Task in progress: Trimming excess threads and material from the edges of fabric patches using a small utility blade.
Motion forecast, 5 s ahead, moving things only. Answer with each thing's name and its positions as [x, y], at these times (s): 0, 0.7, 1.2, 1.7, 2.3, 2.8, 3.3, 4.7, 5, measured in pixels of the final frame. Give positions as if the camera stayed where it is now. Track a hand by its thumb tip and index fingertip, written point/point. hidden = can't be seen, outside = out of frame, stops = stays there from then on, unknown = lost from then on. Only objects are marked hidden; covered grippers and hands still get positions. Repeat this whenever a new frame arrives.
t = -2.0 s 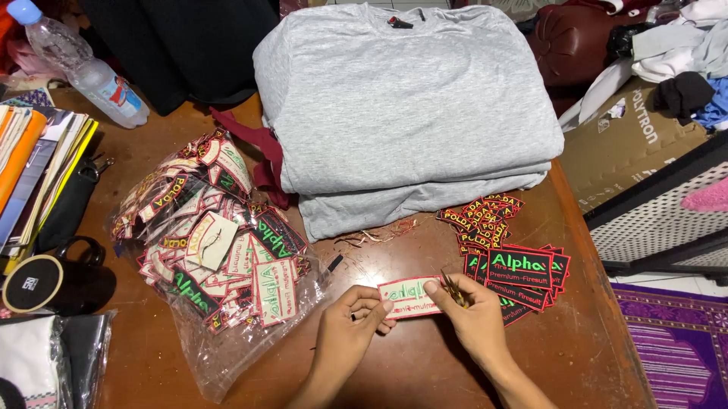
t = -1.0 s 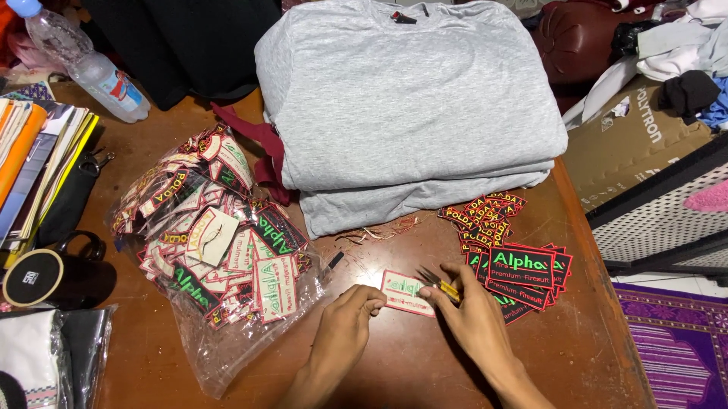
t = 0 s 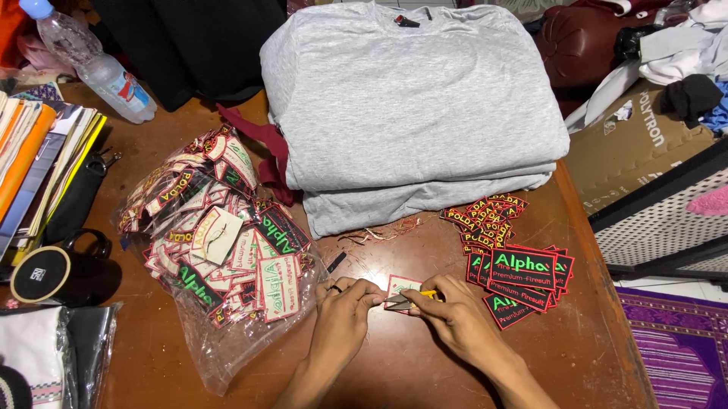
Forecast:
red-bordered Alpha fabric patch: [413, 295] [412, 297] [412, 297] [415, 299] [417, 303] [416, 304] [412, 322] [418, 289] [408, 281]
yellow-handled thread snips: [414, 299] [413, 299] [415, 299] [427, 294] [427, 297] [420, 299] [424, 316] [468, 291] [477, 276]
left hand: [365, 298]/[383, 299] [367, 298]/[382, 299] [370, 294]/[381, 294] [372, 291]/[376, 287] [377, 296]/[385, 284] [378, 303]/[390, 298] [398, 310]/[401, 306] [399, 310]/[389, 305] [390, 301]/[383, 296]
right hand: [420, 309]/[400, 292] [420, 309]/[397, 297] [416, 308]/[399, 292] [428, 303]/[422, 286] [431, 302]/[429, 296] [417, 309]/[419, 283] [431, 312]/[414, 308] [434, 286]/[442, 293] [454, 272]/[440, 276]

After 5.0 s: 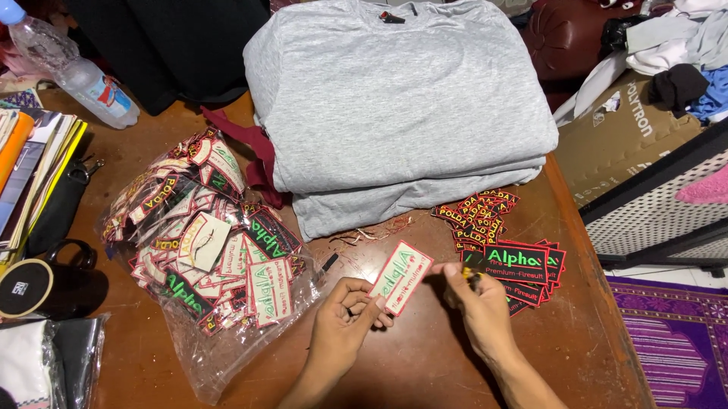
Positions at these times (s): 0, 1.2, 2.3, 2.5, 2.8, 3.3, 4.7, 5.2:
red-bordered Alpha fabric patch: [399, 281] [382, 324] [386, 344] [385, 344] [384, 344] [383, 344] [375, 307] [388, 307]
yellow-handled thread snips: [469, 273] [422, 287] [407, 306] [407, 306] [407, 306] [409, 304] [410, 291] [414, 293]
left hand: [382, 301]/[375, 297] [383, 303]/[375, 292] [389, 312]/[391, 316] [389, 312]/[390, 313] [389, 312]/[389, 316] [390, 312]/[388, 315] [366, 291]/[361, 293] [377, 300]/[365, 305]
right hand: [446, 269]/[432, 274] [427, 296]/[412, 281] [407, 318]/[395, 300] [406, 318]/[393, 301] [407, 317]/[394, 301] [409, 312]/[395, 301] [409, 305]/[401, 283] [415, 301]/[406, 282]

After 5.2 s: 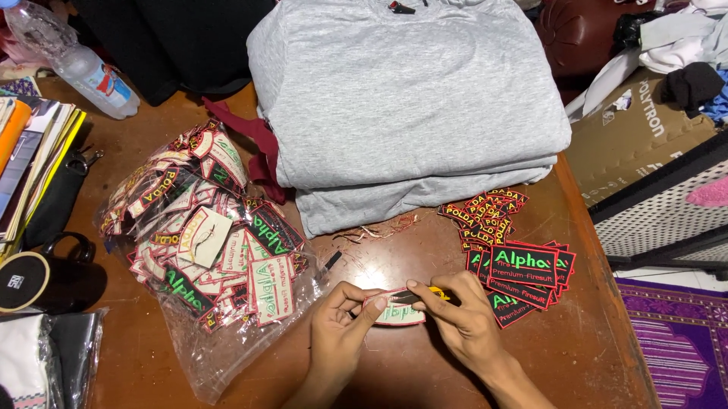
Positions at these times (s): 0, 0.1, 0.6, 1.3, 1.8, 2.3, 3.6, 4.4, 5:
red-bordered Alpha fabric patch: [394, 309] [394, 310] [396, 310] [396, 311] [387, 298] [389, 316] [385, 316] [380, 323] [380, 337]
yellow-handled thread snips: [421, 295] [421, 296] [423, 295] [426, 294] [441, 274] [435, 302] [465, 281] [450, 297] [416, 306]
left hand: [382, 302]/[370, 306] [382, 303]/[371, 306] [384, 305]/[375, 309] [385, 304]/[375, 308] [372, 294]/[370, 269] [389, 301]/[385, 304] [379, 296]/[378, 305] [391, 303]/[391, 308] [394, 318]/[398, 324]
right hand: [421, 303]/[412, 284] [419, 306]/[414, 285] [419, 305]/[414, 286] [419, 304]/[415, 285] [440, 281]/[425, 295] [414, 304]/[417, 313] [443, 277]/[436, 288] [429, 294]/[426, 293] [419, 315]/[405, 292]

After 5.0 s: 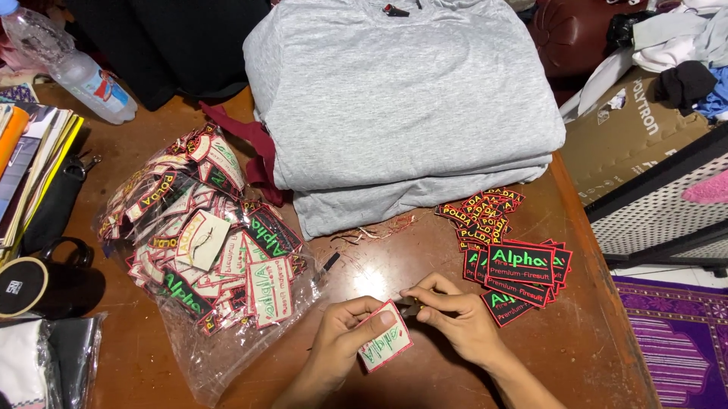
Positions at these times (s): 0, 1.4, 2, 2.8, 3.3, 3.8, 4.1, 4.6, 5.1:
red-bordered Alpha fabric patch: [379, 337] [379, 337] [386, 314] [389, 337] [391, 342] [391, 344] [391, 345] [390, 339] [392, 304]
yellow-handled thread snips: [414, 306] [432, 278] [448, 303] [426, 306] [415, 316] [414, 318] [414, 319] [432, 291] [442, 298]
left hand: [392, 317]/[397, 324] [393, 316]/[394, 327] [388, 306]/[380, 298] [390, 316]/[381, 309] [395, 322]/[387, 313] [395, 322]/[387, 316] [395, 322]/[387, 316] [391, 317]/[382, 312] [360, 288]/[377, 284]
right hand: [417, 315]/[403, 292] [442, 281]/[417, 272] [420, 305]/[420, 307] [424, 318]/[412, 302] [417, 326]/[403, 305] [418, 327]/[404, 311] [417, 326]/[405, 311] [434, 299]/[419, 280] [416, 299]/[419, 310]

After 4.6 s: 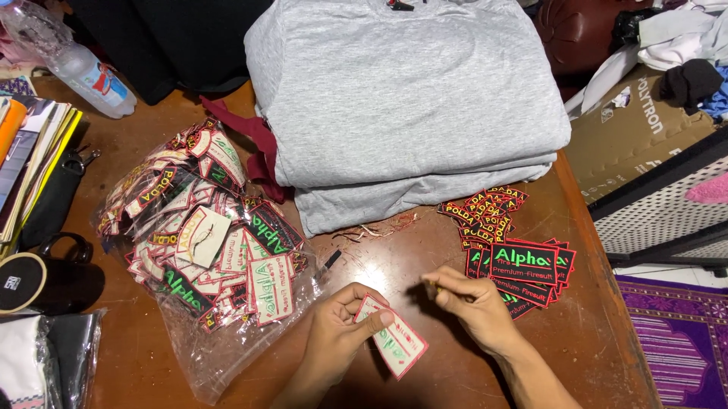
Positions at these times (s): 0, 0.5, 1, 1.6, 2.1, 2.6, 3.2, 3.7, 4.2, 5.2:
red-bordered Alpha fabric patch: [391, 337] [393, 303] [399, 301] [403, 290] [393, 276] [394, 278] [408, 291] [407, 297] [407, 313] [436, 259]
yellow-handled thread snips: [433, 290] [444, 297] [449, 290] [456, 290] [442, 298] [437, 288] [441, 285] [433, 289] [436, 310] [466, 263]
left hand: [392, 315]/[384, 310] [362, 286]/[379, 282] [378, 307]/[382, 285] [355, 278]/[377, 278] [377, 303]/[391, 308] [384, 307]/[372, 273] [382, 309]/[384, 290] [396, 318]/[382, 286] [390, 314]/[392, 309] [335, 284]/[347, 268]
right hand: [436, 297]/[421, 278] [418, 298]/[421, 308] [423, 294]/[418, 299] [433, 292]/[422, 285] [431, 308]/[419, 319] [417, 292]/[418, 263] [412, 289]/[420, 277] [420, 296]/[431, 294] [428, 314]/[421, 304] [458, 273]/[466, 270]

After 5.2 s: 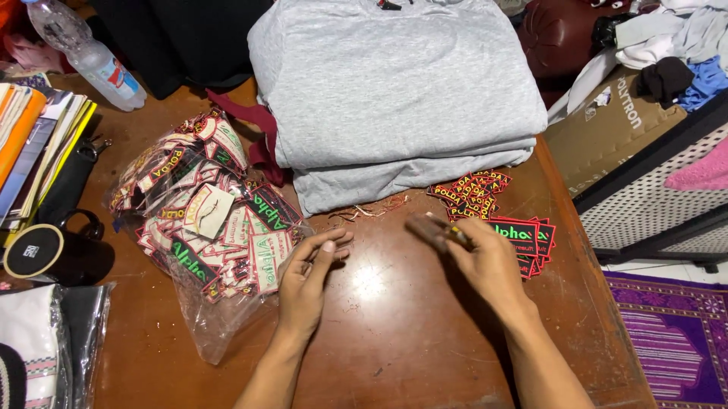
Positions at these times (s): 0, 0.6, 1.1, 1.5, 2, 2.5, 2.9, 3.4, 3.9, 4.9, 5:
red-bordered Alpha fabric patch: [424, 231] [379, 209] [374, 283] [386, 293] [388, 285] [386, 273] [391, 281] [388, 283] [412, 239] [389, 284] [386, 289]
yellow-handled thread snips: [452, 232] [407, 207] [391, 316] [414, 275] [457, 237] [430, 253] [423, 257] [452, 241] [459, 231] [429, 259] [428, 262]
left hand: [331, 244]/[341, 232] [307, 239]/[328, 231] [370, 270]/[370, 250] [382, 276]/[378, 256] [376, 271]/[372, 264] [372, 266]/[376, 252] [376, 271]/[381, 257] [388, 275]/[388, 274] [361, 262]/[369, 258] [379, 268]/[377, 256] [388, 278]/[388, 273]
right hand: [445, 243]/[452, 240] [393, 216]/[406, 219] [397, 288]/[391, 277] [388, 296]/[389, 249] [432, 232]/[421, 224] [407, 257]/[416, 267] [398, 271]/[397, 255] [429, 232]/[419, 261] [435, 230]/[440, 239] [404, 267]/[407, 272] [403, 269]/[400, 274]

